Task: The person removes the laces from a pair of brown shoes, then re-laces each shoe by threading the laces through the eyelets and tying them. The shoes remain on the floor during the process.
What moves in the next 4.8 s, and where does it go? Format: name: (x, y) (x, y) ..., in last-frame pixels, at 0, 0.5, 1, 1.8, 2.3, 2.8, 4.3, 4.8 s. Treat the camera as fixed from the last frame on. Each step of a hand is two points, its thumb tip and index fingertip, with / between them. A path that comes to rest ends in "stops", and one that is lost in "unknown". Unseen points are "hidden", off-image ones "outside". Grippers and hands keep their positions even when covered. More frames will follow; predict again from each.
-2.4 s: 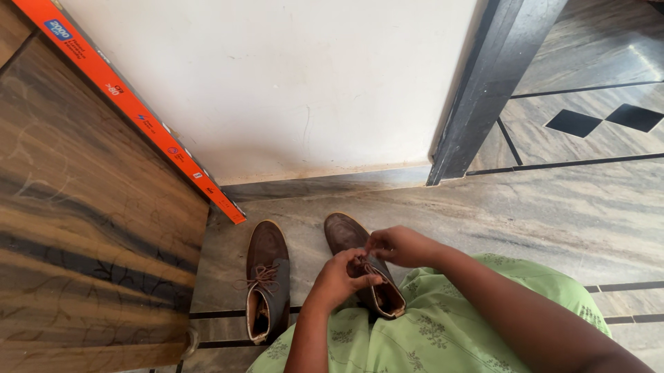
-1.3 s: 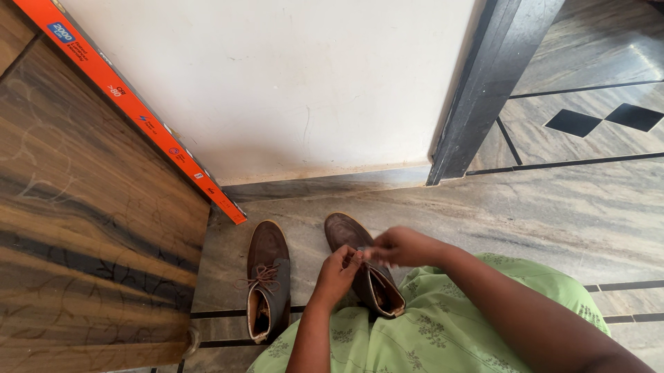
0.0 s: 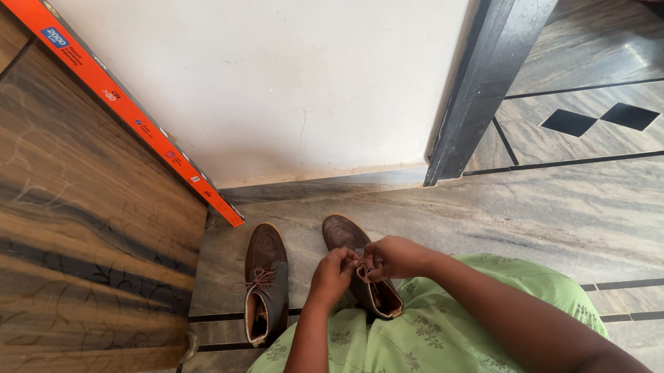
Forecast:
brown leather ankle shoe: (361, 265) (350, 261) stops
brown shoelace: (360, 263) (347, 258) (343, 262) (344, 260) (346, 261) (353, 260) (348, 257) (348, 257)
left hand: (355, 263)/(355, 258) (304, 248)/(307, 246) (311, 243)/(307, 242) (345, 266)/(343, 270) (340, 263)/(342, 268) (340, 262)/(337, 269) (345, 264)/(343, 269) (337, 270)/(336, 273)
right hand: (369, 278)/(374, 270) (392, 269)/(404, 274) (388, 206)/(383, 207) (356, 269)/(355, 264) (353, 275)/(353, 263) (367, 232)/(367, 247) (351, 267)/(349, 261) (358, 267)/(352, 269)

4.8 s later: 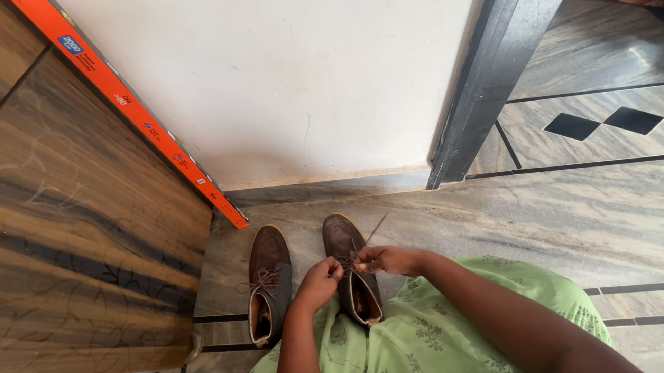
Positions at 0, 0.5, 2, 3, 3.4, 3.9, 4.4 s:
brown leather ankle shoe: (352, 268) (365, 270) stops
brown shoelace: (351, 259) (362, 264) (361, 263) (378, 266) (359, 262) (366, 247) (364, 260)
left hand: (340, 272)/(339, 275) (364, 281)/(360, 282) (343, 277)/(338, 267) (362, 280)/(358, 274) (351, 258)/(349, 257) (370, 261)/(368, 261) (369, 275)/(350, 246)
right hand: (360, 269)/(355, 271) (363, 269)/(371, 274) (372, 276)/(362, 271) (429, 177)/(421, 182) (363, 271)/(360, 269) (375, 224)/(361, 219) (369, 281)/(354, 258)

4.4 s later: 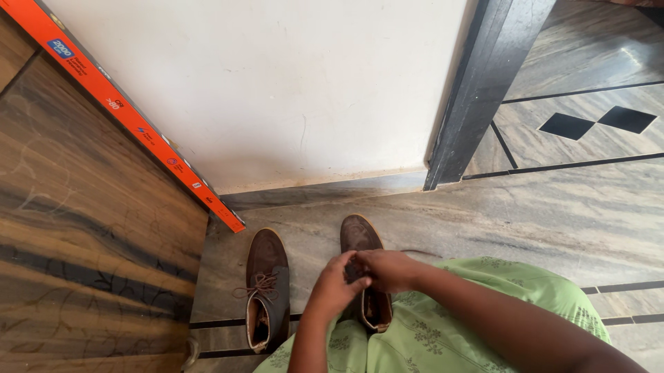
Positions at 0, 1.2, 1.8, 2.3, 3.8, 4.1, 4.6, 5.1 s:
brown shoelace: (364, 261) (371, 260) (364, 258) (351, 267) (364, 265) (372, 257) (387, 258) (364, 262)
left hand: (369, 277)/(350, 248) (352, 275)/(352, 273) (366, 264)/(358, 263) (317, 240)/(317, 247) (363, 291)/(356, 275) (355, 286)/(353, 271) (361, 281)/(358, 277) (359, 264)/(354, 268)
right hand: (369, 283)/(354, 259) (366, 275)/(366, 264) (375, 225)/(360, 224) (370, 282)/(359, 266) (371, 292)/(382, 284) (376, 250)/(369, 257) (385, 227)/(383, 222) (365, 265)/(368, 265)

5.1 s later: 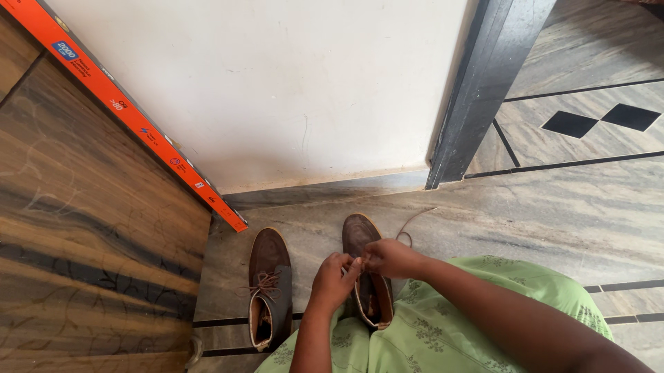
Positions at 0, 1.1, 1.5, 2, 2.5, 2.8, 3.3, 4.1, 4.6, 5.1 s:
brown shoelace: (365, 261) (368, 253) (361, 256) (346, 264) (356, 268) (364, 259) (348, 256) (362, 260) (388, 247) (388, 247)
left hand: (360, 263)/(354, 267) (365, 259)/(363, 248) (350, 252)/(357, 257) (291, 248)/(291, 240) (347, 279)/(346, 266) (357, 279)/(354, 278) (314, 244)/(323, 238) (341, 284)/(347, 265) (346, 283)/(349, 263) (343, 281)/(345, 276)
right hand: (366, 264)/(369, 264) (369, 229)/(365, 236) (364, 239)/(360, 240) (380, 282)/(369, 256) (366, 296)/(367, 283) (365, 238)/(374, 254) (357, 285)/(349, 271) (361, 246)/(363, 259) (365, 284)/(357, 275) (368, 287)/(359, 269)

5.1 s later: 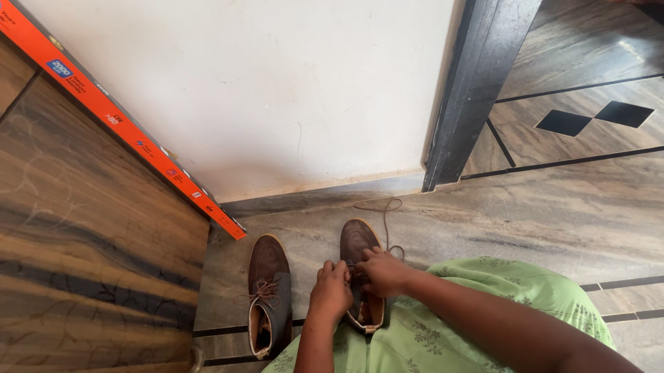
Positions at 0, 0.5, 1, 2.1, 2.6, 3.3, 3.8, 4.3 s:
brown shoelace: (386, 250) (385, 250) (384, 250) (361, 260) (362, 255) (354, 270) (355, 268) (350, 268)
left hand: (342, 285)/(345, 280) (342, 288)/(346, 285) (344, 288)/(347, 287) (319, 258)/(325, 263) (360, 266)/(358, 264) (281, 250)/(272, 249) (344, 284)/(343, 266) (339, 289)/(337, 269)
right hand: (367, 290)/(358, 272) (360, 281)/(361, 267) (360, 279)/(361, 270) (353, 271)/(349, 267) (357, 236)/(357, 243) (376, 277)/(365, 265) (364, 286)/(352, 270) (351, 266)/(350, 265)

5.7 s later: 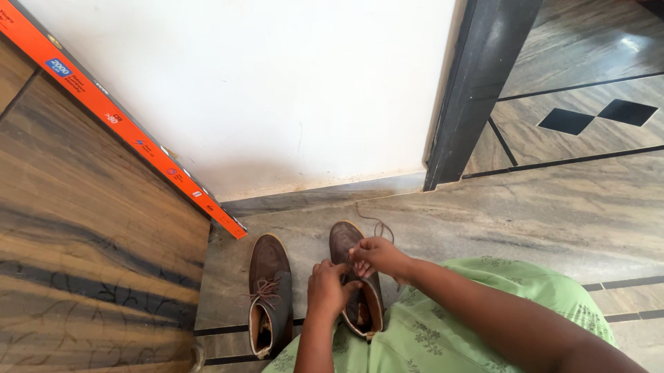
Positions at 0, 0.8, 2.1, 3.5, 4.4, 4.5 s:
left hand: (357, 285)/(349, 274) (341, 258)/(341, 247) (336, 292)/(341, 263) (353, 283)/(350, 264) (361, 286)/(348, 275) (362, 277)/(347, 270)
right hand: (351, 251)/(353, 261) (352, 246)/(349, 253) (361, 257)/(368, 259) (399, 206)/(400, 197) (348, 261)/(346, 260) (350, 253)/(344, 256)

